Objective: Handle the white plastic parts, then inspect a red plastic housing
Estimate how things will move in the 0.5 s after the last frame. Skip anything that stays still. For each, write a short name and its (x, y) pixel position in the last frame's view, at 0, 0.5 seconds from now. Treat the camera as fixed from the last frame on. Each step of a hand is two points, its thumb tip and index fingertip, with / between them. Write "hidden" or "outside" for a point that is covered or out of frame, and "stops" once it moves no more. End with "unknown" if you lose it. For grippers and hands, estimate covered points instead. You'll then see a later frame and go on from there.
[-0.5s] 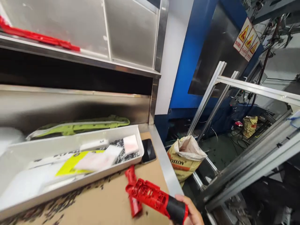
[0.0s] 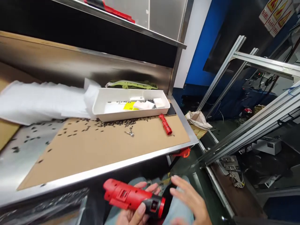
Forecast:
right hand: (166, 223)/(165, 195) outside

